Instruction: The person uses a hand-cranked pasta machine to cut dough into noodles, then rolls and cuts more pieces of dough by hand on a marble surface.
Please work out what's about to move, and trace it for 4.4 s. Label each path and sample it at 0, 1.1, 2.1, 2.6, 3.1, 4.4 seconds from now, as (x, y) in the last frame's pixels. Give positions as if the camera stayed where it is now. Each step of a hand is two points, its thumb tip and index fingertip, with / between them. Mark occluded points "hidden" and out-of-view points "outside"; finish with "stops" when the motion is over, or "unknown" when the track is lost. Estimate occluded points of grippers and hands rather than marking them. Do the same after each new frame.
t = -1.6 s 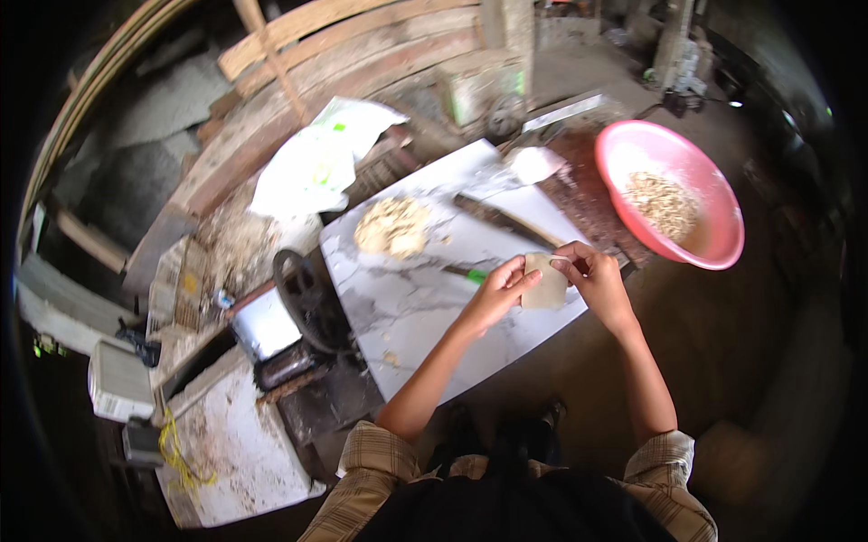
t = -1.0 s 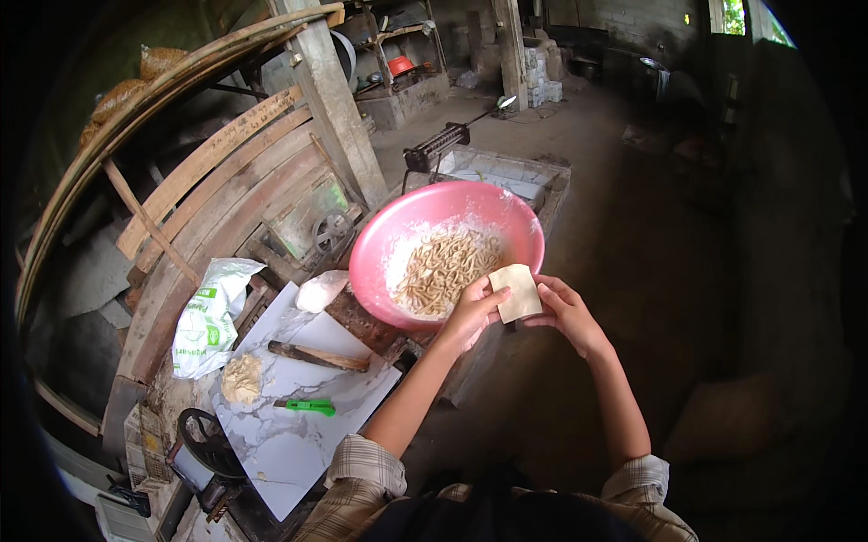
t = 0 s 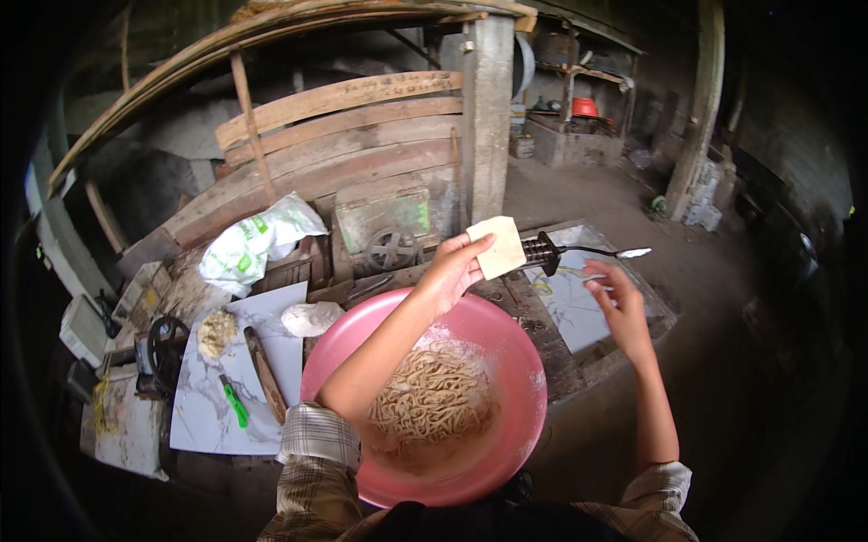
flat dough sheet: (498, 247) (477, 236) (483, 250) (483, 250) (483, 250) hidden
noodle cutter crank handle: (618, 253) (599, 258) (541, 267) (580, 279) (586, 221) (593, 234)
left hand: (493, 235)/(496, 233) (484, 224)/(480, 224) (475, 278)/(482, 281) (455, 287)/(469, 277) (450, 274)/(458, 260) (450, 276)/(457, 265)
right hand: (590, 286)/(588, 264) (595, 262)/(611, 259) (542, 256)/(542, 276) (591, 284)/(597, 298) (589, 189)/(596, 203) (610, 198)/(613, 217)

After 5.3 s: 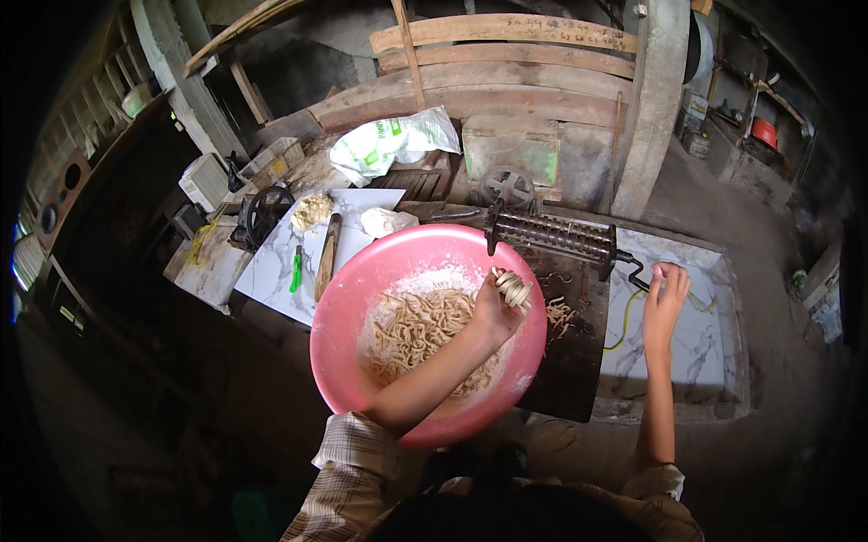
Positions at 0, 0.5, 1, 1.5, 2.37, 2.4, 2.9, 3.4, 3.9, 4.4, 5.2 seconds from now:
bunch of cut noodles: (513, 289) (463, 297) (447, 300) (439, 294) hidden hidden hidden hidden hidden hidden hidden
left hand: (493, 269)/(509, 272) (456, 283)/(462, 267) (434, 281)/(439, 274) (437, 284)/(449, 278) (408, 368)/(417, 354) (406, 369)/(414, 356) (309, 436)/(307, 444) (308, 504)/(305, 508) (291, 420)/(291, 421) (249, 290)/(251, 290) (323, 235)/(335, 202)
right hand: (658, 268)/(655, 271) (478, 309)/(473, 298) (471, 303)/(472, 308) (442, 309)/(449, 300) (431, 380)/(440, 373) (428, 385)/(437, 376) (580, 465)/(567, 470) (442, 491)/(446, 498) (393, 457)/(399, 463) (265, 285)/(268, 287) (333, 237)/(347, 205)

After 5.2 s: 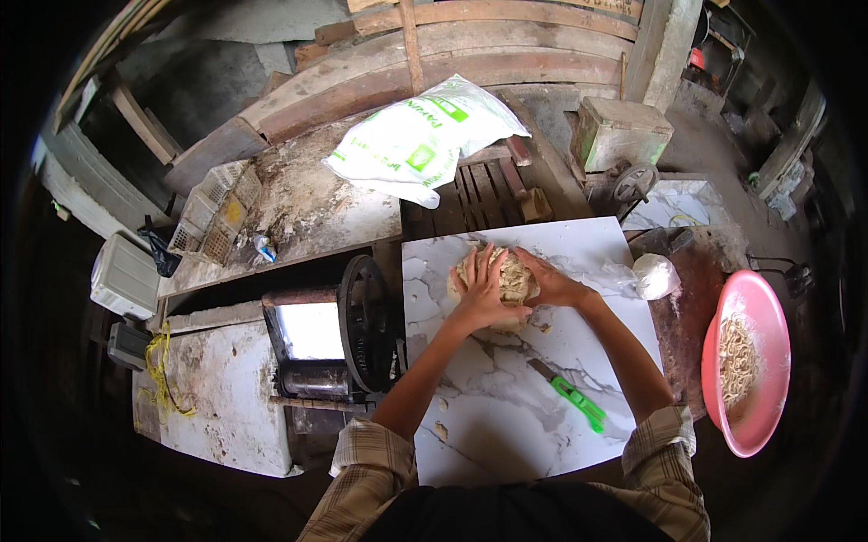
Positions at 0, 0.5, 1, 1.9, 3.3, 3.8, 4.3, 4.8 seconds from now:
small dough ball: hidden hidden hidden (561, 315) (586, 342) (577, 366) (553, 369) (530, 393)
left hand: (529, 316)/(504, 252) (529, 317)/(507, 257) (526, 302)/(505, 257) (526, 294)/(507, 261) (499, 287)/(490, 275) (582, 335)/(576, 316) (526, 336)/(542, 366) (486, 401)/(506, 364)
right hand: (524, 310)/(517, 251) (527, 298)/(518, 260) (526, 300)/(533, 276) (551, 322)/(561, 304) (613, 300)/(599, 331) (589, 329)/(586, 304) (630, 340)/(623, 323) (537, 367)/(522, 366)

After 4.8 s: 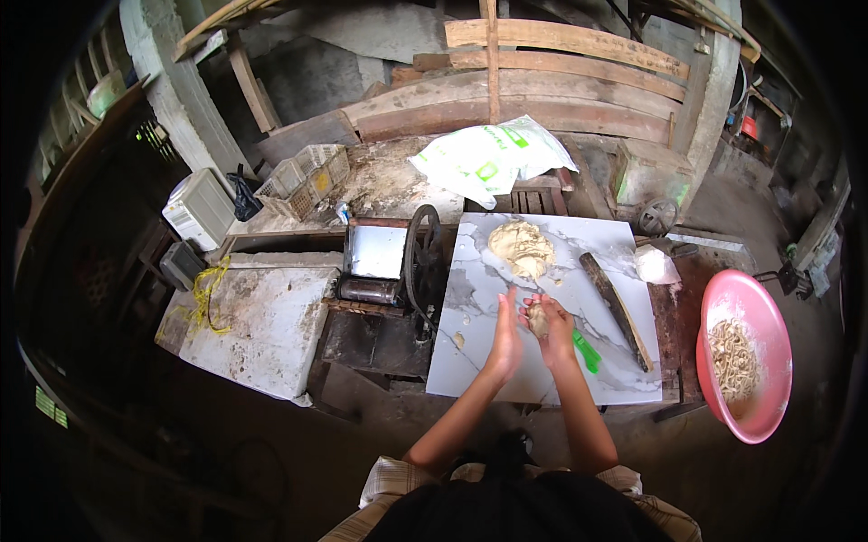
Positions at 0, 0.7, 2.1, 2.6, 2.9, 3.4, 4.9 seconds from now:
small dough ball: (537, 320) (533, 359) (562, 326) (570, 318) (558, 334) hidden (586, 329)
left hand: (501, 294)/(522, 291) (459, 334)/(486, 331) (499, 313)/(503, 296) (576, 309)/(571, 290) (541, 298)/(554, 321) (531, 300)/(546, 290) (565, 281)/(591, 279)
right hand: (544, 294)/(534, 296) (566, 326)/(548, 355) (570, 293)/(561, 308) (581, 302)/(572, 301) (613, 301)/(609, 293) (547, 319)/(535, 301) (600, 292)/(584, 260)

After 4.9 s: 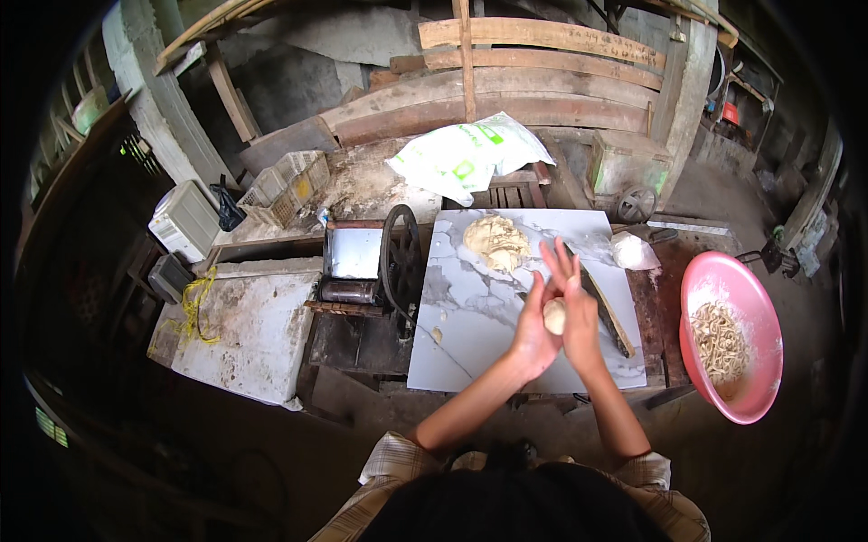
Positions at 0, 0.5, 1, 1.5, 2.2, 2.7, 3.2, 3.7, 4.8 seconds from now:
small dough ball: (555, 317) (537, 327) (546, 321) (534, 324) (516, 330) (507, 333) hidden hidden (501, 331)
green utility knife: (556, 331) (556, 331) (556, 331) (556, 331) (556, 331) (556, 331) (556, 331) (556, 331) (643, 266)
left hand: (531, 271)/(560, 267) (523, 280)/(554, 274) (517, 296)/(532, 282) (522, 294)/(541, 298) (523, 293)/(537, 291) (485, 318)/(478, 299) (507, 368)/(503, 332) (506, 359)/(504, 328) (606, 294)/(616, 277)
right hand: (565, 278)/(548, 248) (547, 294)/(520, 271) (567, 289)/(555, 267) (573, 285)/(552, 267) (534, 321)/(536, 289) (506, 327)/(504, 311) (515, 359)/(508, 328) (512, 355)/(509, 324) (613, 304)/(621, 289)

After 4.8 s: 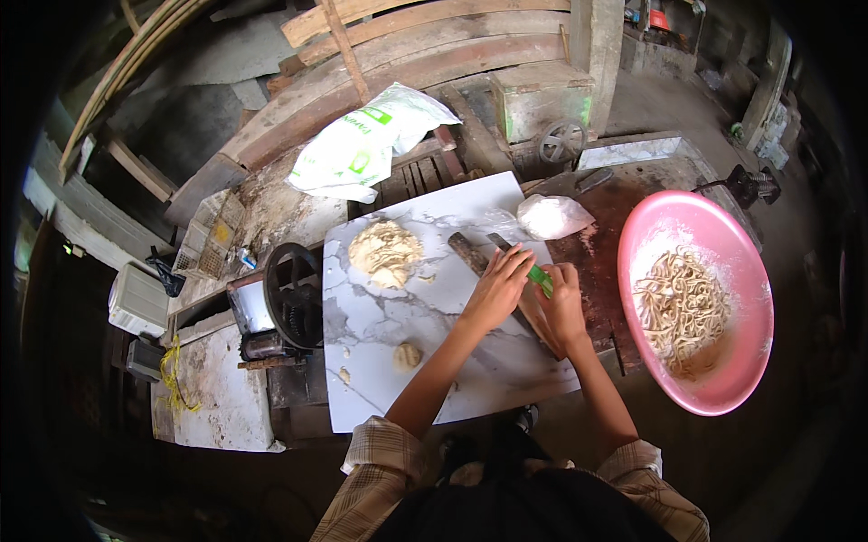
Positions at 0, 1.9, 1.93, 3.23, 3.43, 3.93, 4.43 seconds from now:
wooden rolling pin: (513, 298) (443, 345) (444, 348) (440, 377) (447, 374) (448, 348) (455, 360)
left hand: (524, 282)/(533, 258) (392, 328)/(367, 311) (393, 333)/(367, 315) (398, 374)/(389, 357) (399, 370)/(401, 368) (396, 343)/(391, 333) (399, 349)/(380, 324)
right hand: (537, 289)/(542, 270) (409, 322)/(424, 294) (408, 327)/(425, 298) (420, 373)/(431, 355) (438, 352)/(447, 356) (414, 335)/(429, 335) (418, 349)/(425, 325)

